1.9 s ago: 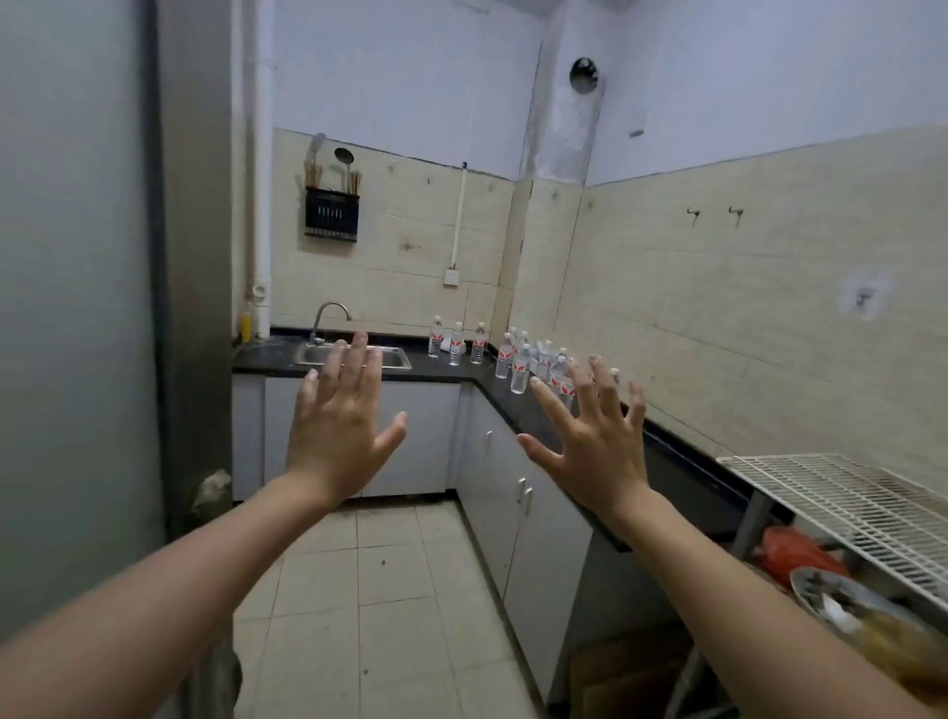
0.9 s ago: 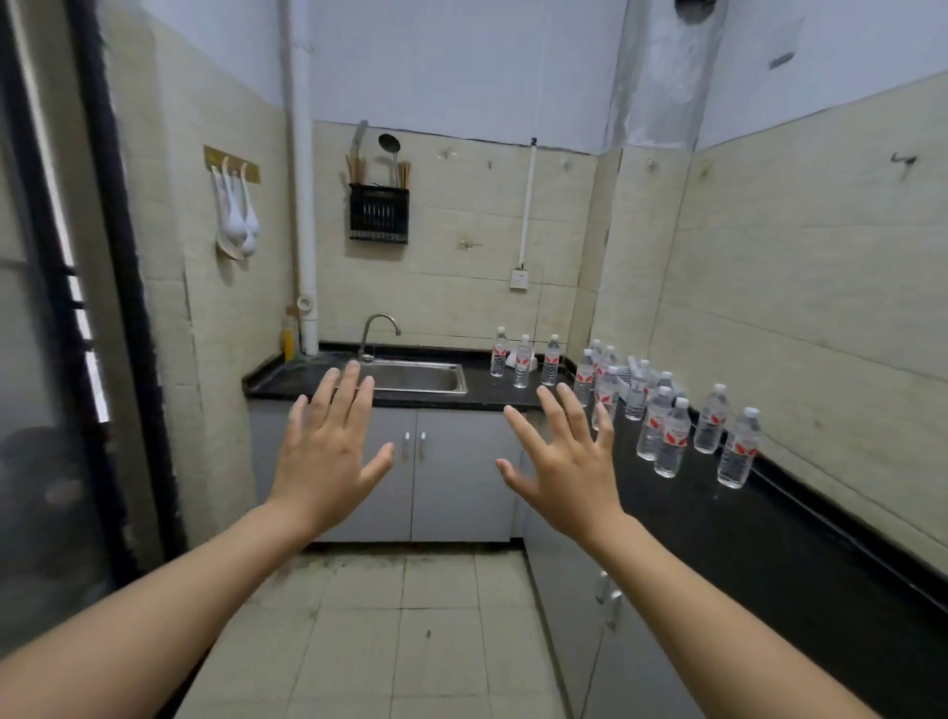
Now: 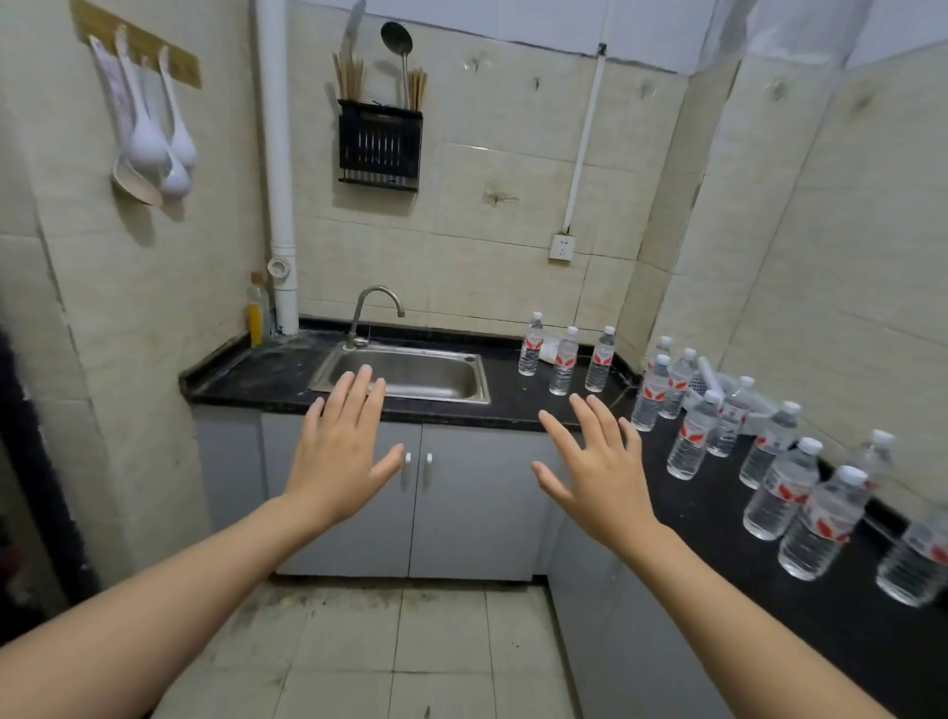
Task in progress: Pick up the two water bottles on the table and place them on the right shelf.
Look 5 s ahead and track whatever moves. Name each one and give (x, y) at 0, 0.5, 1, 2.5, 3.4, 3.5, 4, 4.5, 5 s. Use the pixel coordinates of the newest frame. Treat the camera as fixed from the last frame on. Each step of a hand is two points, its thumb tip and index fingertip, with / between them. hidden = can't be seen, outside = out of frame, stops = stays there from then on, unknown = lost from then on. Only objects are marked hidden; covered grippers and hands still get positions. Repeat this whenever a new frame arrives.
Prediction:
clear water bottle with red label: (530, 345) (530, 345) (530, 345) (530, 345) (530, 343) (526, 344) (548, 353) (586, 384) (622, 457)
clear water bottle with red label: (563, 362) (563, 362) (563, 362) (563, 362) (564, 360) (563, 358) (589, 380) (616, 434) (613, 568)
left hand: (401, 443)/(375, 384) (408, 367)/(393, 322) (429, 318)/(415, 288) (518, 359)/(502, 350) (539, 339)/(528, 331) (536, 337)/(523, 331) (556, 344)/(550, 339) (592, 381)/(596, 367) (623, 458)/(641, 431)
right hand: (538, 457)/(547, 417) (507, 398)/(510, 363) (516, 349)/(521, 327) (555, 369)/(576, 355) (554, 357)/(575, 346) (554, 354)/(574, 344) (581, 365)/(604, 372) (606, 412)/(641, 425) (610, 534)/(652, 557)

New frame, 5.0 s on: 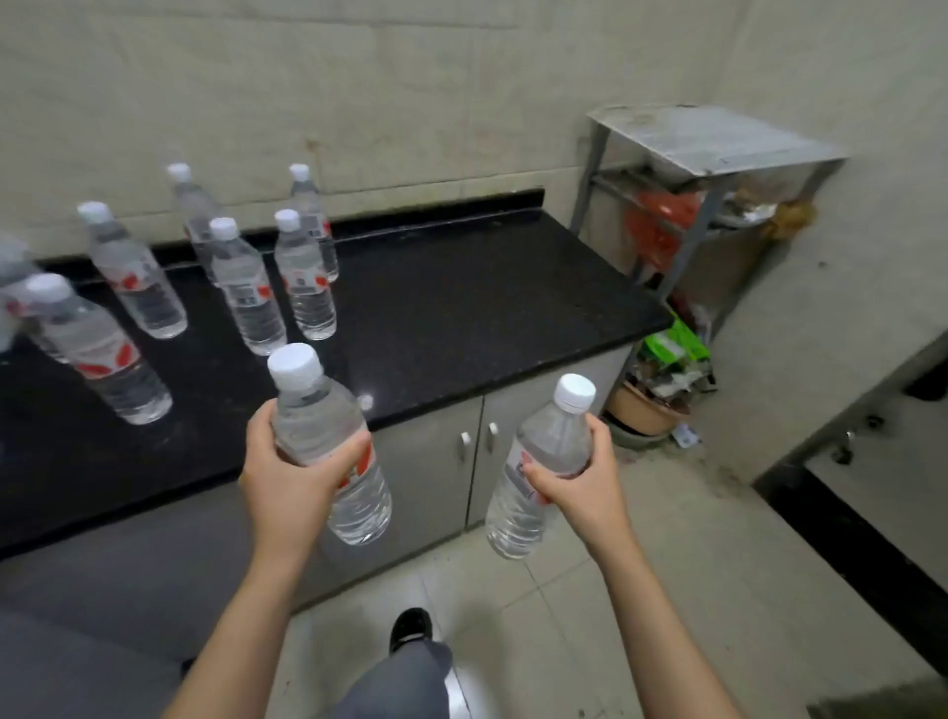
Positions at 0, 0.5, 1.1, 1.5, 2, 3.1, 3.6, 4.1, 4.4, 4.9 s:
clear water bottle with red label: (330, 445) (603, 344) (775, 287) (811, 253) (841, 129) (722, 74) (705, 71) stops
clear water bottle with red label: (539, 468) (782, 387) (909, 353) (941, 270) (929, 132) (794, 56) (754, 59) (761, 55) (761, 55) hidden
left hand: (370, 436)/(307, 393) (638, 341)/(601, 300) (823, 279)/(781, 245) (856, 238)/(826, 210) (902, 114)/(869, 92) (763, 54)/(735, 34) (748, 47)/(720, 34) (732, 76)/(700, 54) (698, 85)/(669, 66) (660, 135)/(633, 129)
right hand: (516, 466)/(560, 413) (757, 383)/(809, 341) (889, 345)/(935, 318) (922, 268)/outside (915, 135)/(947, 106) (787, 43)/(806, 28) (745, 46)/(762, 33) (749, 56)/(776, 23) (725, 86)/(731, 56) (672, 147)/(660, 112)

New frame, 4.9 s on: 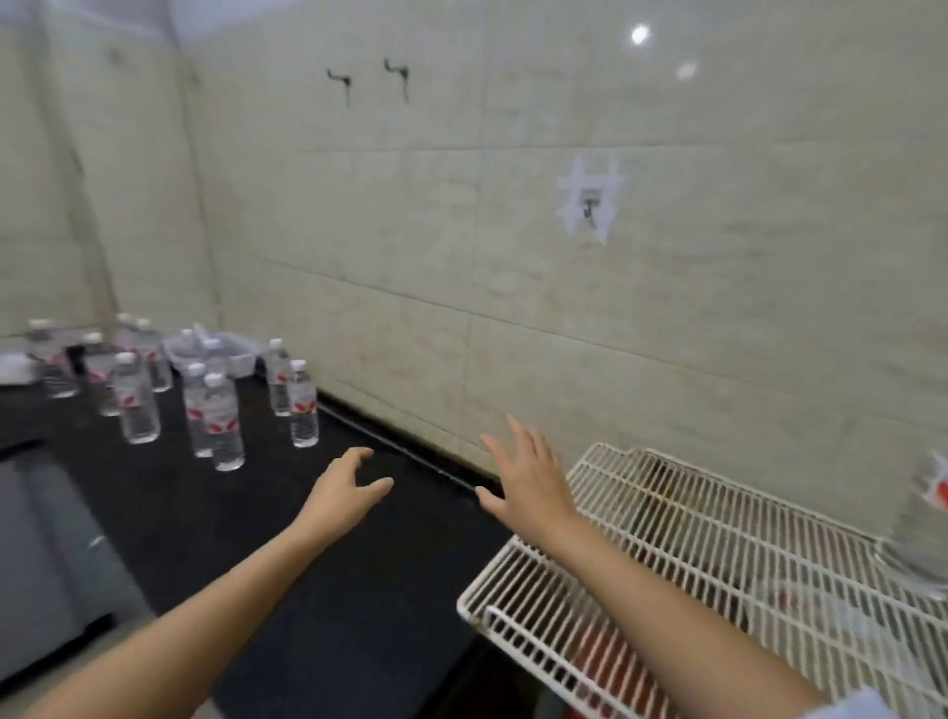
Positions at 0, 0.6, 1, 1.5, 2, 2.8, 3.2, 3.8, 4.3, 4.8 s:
clear water bottle with red label: (52, 360) (52, 360) (52, 360) (52, 360) (52, 360) (52, 360) (52, 360) (51, 361) (32, 367) (17, 383)
clear water bottle with red label: (101, 375) (101, 375) (101, 375) (101, 375) (101, 375) (101, 375) (101, 375) (96, 373) (99, 373) (72, 383)
left hand: (391, 480)/(371, 450) outside outside outside outside outside outside (48, 350)/(36, 338) (30, 363)/(18, 344) (12, 374)/(17, 353)
right hand: (484, 528)/(492, 464) outside/(29, 498) outside outside outside (42, 390)/(79, 372) (76, 376)/(117, 360) (81, 361)/(102, 351) (79, 366)/(104, 353) (53, 375)/(80, 364)

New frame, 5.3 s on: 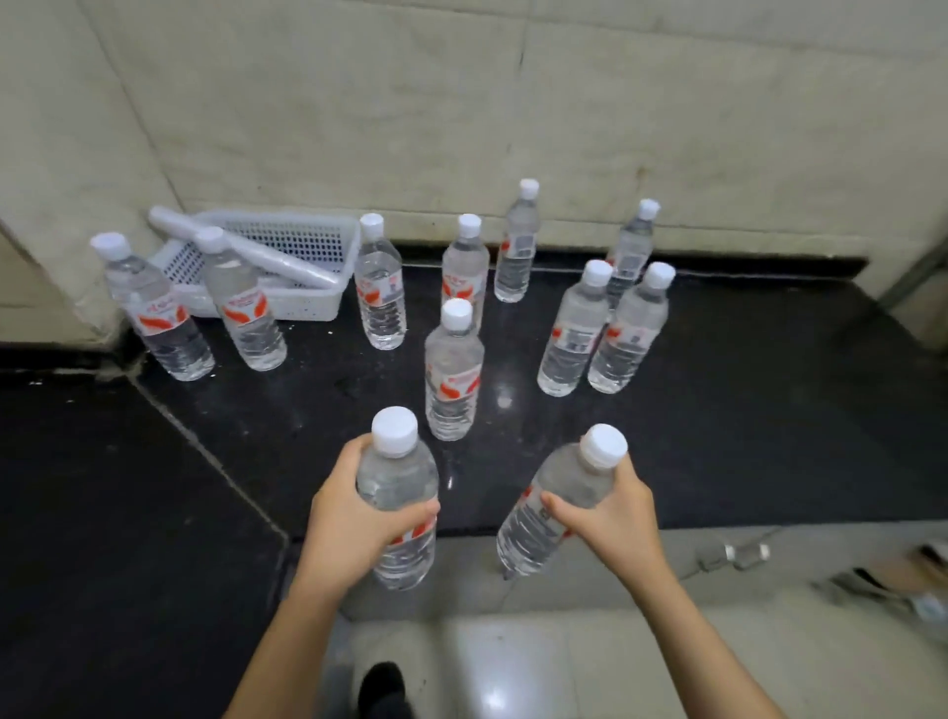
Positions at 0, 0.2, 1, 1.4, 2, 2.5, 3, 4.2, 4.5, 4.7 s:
clear water bottle with red label: (398, 500) (569, 550) outside outside outside outside outside outside outside outside
clear water bottle with red label: (557, 501) (753, 567) outside outside outside outside outside outside outside outside
left hand: (435, 508)/(401, 444) (634, 569)/(569, 485) outside outside outside outside outside outside outside outside
right hand: (540, 501)/(576, 454) (736, 561)/(786, 529) outside outside outside outside outside outside outside outside

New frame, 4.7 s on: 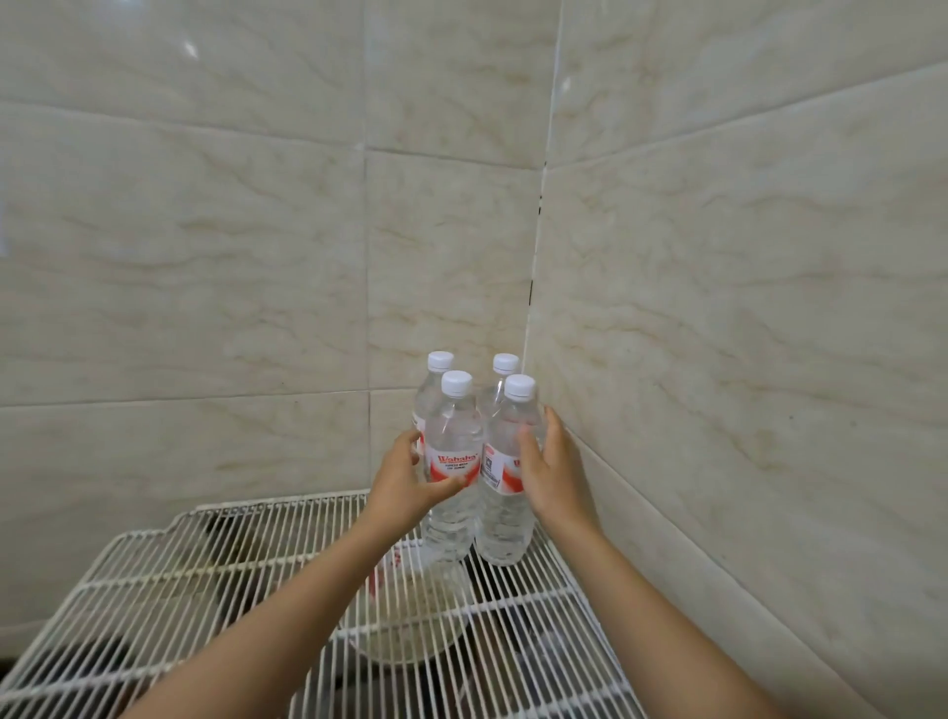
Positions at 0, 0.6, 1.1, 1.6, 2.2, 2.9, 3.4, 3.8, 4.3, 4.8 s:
left hand: (470, 475)/(431, 428) (21, 693)/outside unknown
right hand: (517, 423)/(535, 396) (138, 622)/(208, 511) unknown

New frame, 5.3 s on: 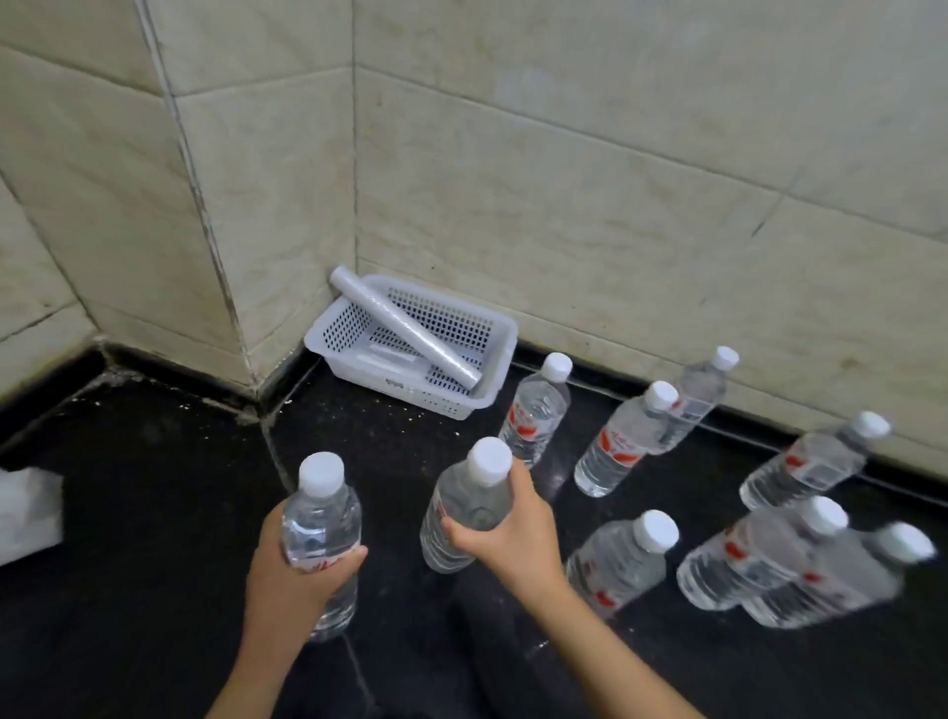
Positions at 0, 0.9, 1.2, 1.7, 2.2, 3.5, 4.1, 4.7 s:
clear water bottle with red label: (321, 546) outside outside outside outside outside outside outside
clear water bottle with red label: (465, 506) outside outside outside outside outside outside outside
left hand: (373, 556)/(324, 499) outside outside outside outside outside outside outside
right hand: (434, 523)/(475, 454) outside outside outside unknown

